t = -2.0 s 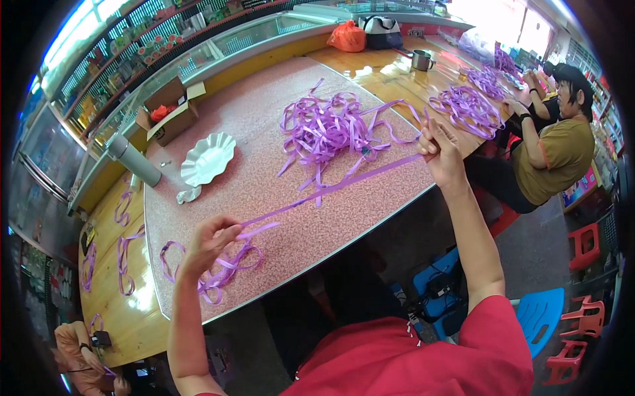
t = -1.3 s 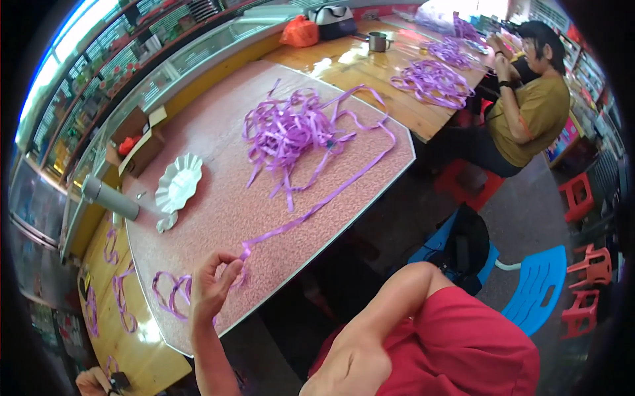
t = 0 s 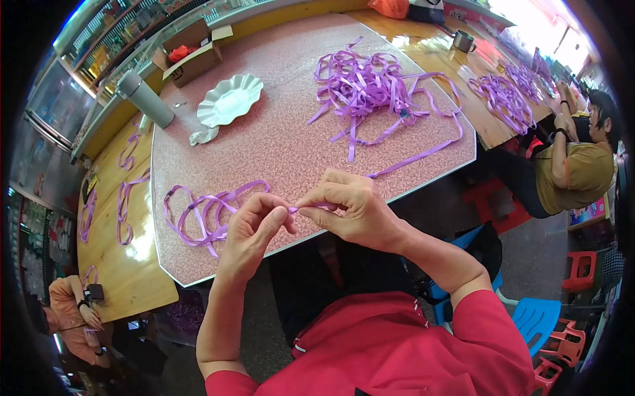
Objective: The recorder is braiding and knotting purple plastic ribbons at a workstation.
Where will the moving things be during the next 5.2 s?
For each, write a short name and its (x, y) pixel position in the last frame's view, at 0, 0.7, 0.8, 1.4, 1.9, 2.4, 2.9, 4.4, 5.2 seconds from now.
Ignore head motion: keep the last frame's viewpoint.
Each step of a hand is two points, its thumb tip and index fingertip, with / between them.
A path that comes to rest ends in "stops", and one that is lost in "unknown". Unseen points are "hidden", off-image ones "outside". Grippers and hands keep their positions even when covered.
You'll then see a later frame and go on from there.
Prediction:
left hand: (286, 212)/(292, 214) (296, 222)/(291, 215) (287, 219)/(286, 214) (298, 218)/(295, 211) (294, 216)/(286, 212) (286, 211)/(290, 204) (291, 208)/(290, 206) (300, 210)/(295, 207) (306, 210)/(303, 205)
right hand: (308, 214)/(301, 205) (313, 209)/(313, 203) (318, 201)/(316, 196) (305, 204)/(310, 209) (300, 201)/(296, 203) (311, 211)/(304, 208) (305, 209)/(304, 205) (316, 208)/(312, 199) (317, 207)/(317, 199)

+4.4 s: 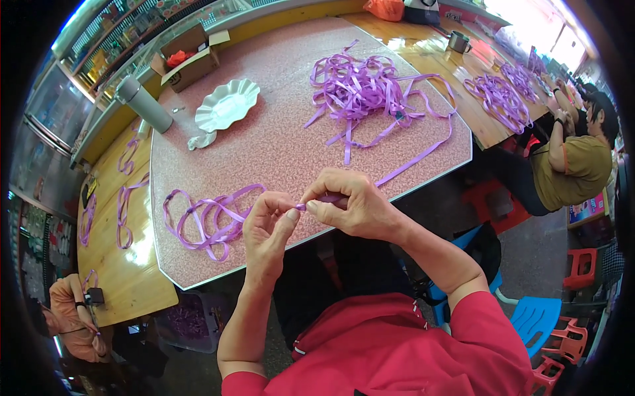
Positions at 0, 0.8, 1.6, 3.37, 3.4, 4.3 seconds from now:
purple ribbon: (395, 173) (398, 171) (397, 174) (353, 198) (352, 198) (411, 178)
left hand: (296, 212)/(291, 209) (302, 212)/(299, 207) (302, 215)/(299, 209) (213, 214)/(226, 231) (216, 214)/(229, 231) (336, 239)/(336, 228)
right hand: (312, 210)/(308, 201) (313, 209)/(313, 202) (313, 215)/(312, 208) (365, 170)/(360, 154) (370, 173)/(365, 158) (359, 229)/(360, 223)

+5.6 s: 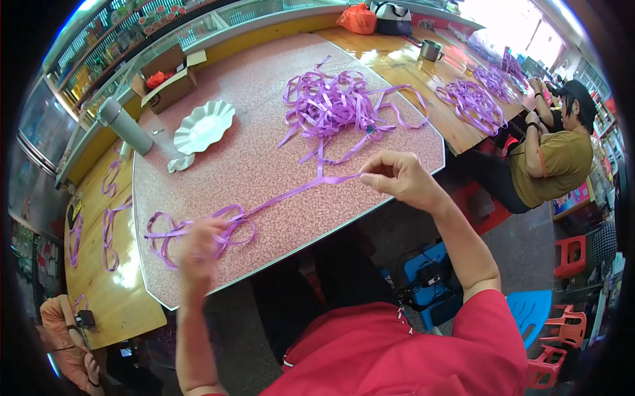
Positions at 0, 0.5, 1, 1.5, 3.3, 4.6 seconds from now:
purple ribbon: (293, 192) (297, 224) (293, 225) (308, 221) (296, 213) (300, 227)
left hand: (215, 233)/(222, 221) (311, 219)/(320, 198) (306, 222)/(321, 224) (281, 214)/(302, 199) (293, 223)/(292, 210) (294, 233)/(294, 224)
right hand: (365, 181)/(363, 176) (329, 223)/(326, 211) (324, 232)/(317, 215) (330, 227)/(325, 213) (296, 218)/(294, 205) (309, 226)/(301, 218)

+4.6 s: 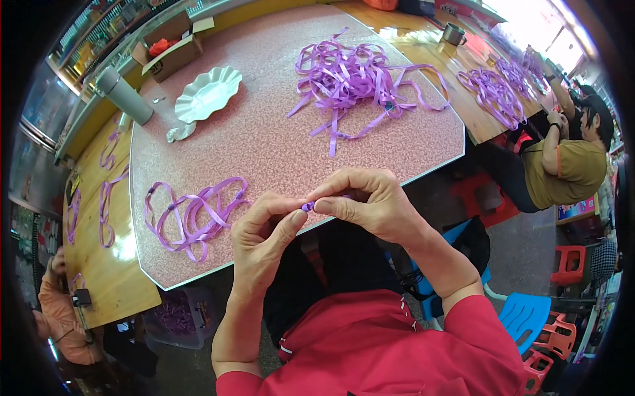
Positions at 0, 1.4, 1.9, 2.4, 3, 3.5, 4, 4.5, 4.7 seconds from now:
purple ribbon: (309, 207) (310, 216) (304, 205) (208, 211) hidden hidden hidden hidden hidden
purple ribbon: hidden hidden (366, 127) (358, 131) (335, 182) (318, 145) (357, 147) (372, 158) (373, 153)
left hand: (303, 215)/(304, 205) (308, 224)/(304, 216) (282, 209)/(280, 202) (158, 183)/(140, 166) (307, 204)/(308, 192) (220, 213)/(217, 217) (274, 213)/(277, 213) (264, 213)/(271, 219) (263, 210)/(268, 204)
right hand: (321, 209)/(312, 199) (321, 224)/(319, 216) (322, 208)/(315, 194) (350, 132)/(352, 124) (358, 180)/(352, 169) (411, 96)/(414, 95) (285, 203)/(273, 180) (288, 214)/(280, 204) (291, 210)/(283, 201)

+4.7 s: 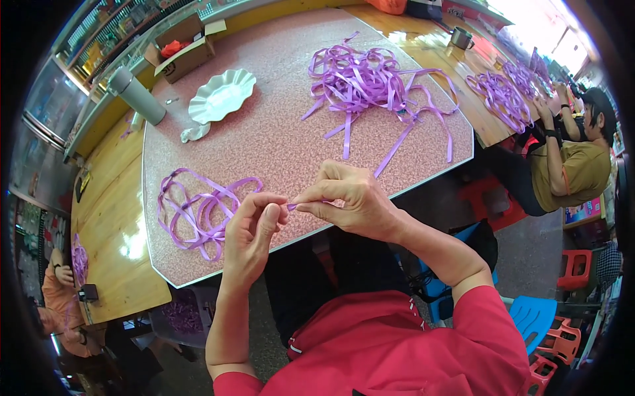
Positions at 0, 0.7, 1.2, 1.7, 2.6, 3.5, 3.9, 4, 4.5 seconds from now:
left hand: (281, 209)/(285, 204) (290, 211)/(288, 203) (297, 215)/(294, 202) (299, 217)/(297, 211) (274, 210)/(276, 210) (292, 200)/(294, 198) (291, 203)/(294, 198) stops
right hand: (308, 210)/(300, 201) (310, 215)/(303, 199) (311, 214)/(308, 205) (317, 215)/(311, 207) (310, 199)/(315, 195) (315, 204)/(311, 197) stops

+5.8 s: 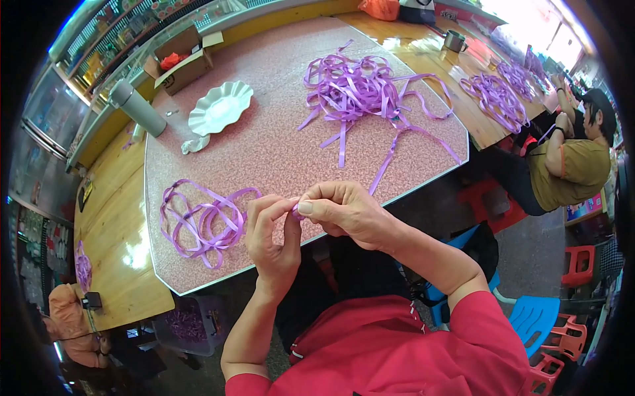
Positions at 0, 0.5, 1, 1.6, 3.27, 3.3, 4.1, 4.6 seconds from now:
purple ribbon: (382, 171) (381, 171) (379, 172) (382, 168) (374, 163) stops
left hand: (295, 212)/(294, 200) (292, 213)/(295, 203) (297, 213)/(289, 202) (295, 210)/(288, 208) (313, 218)/(311, 215) (312, 218)/(310, 214) (315, 220)/(314, 220) (317, 223)/(317, 223)
right hand: (302, 203)/(299, 214) (303, 203)/(299, 207) (304, 200)/(301, 208) (307, 208)/(302, 198) (331, 213)/(321, 206) (331, 213)/(321, 206) (326, 218)/(319, 210) (330, 218)/(325, 212)

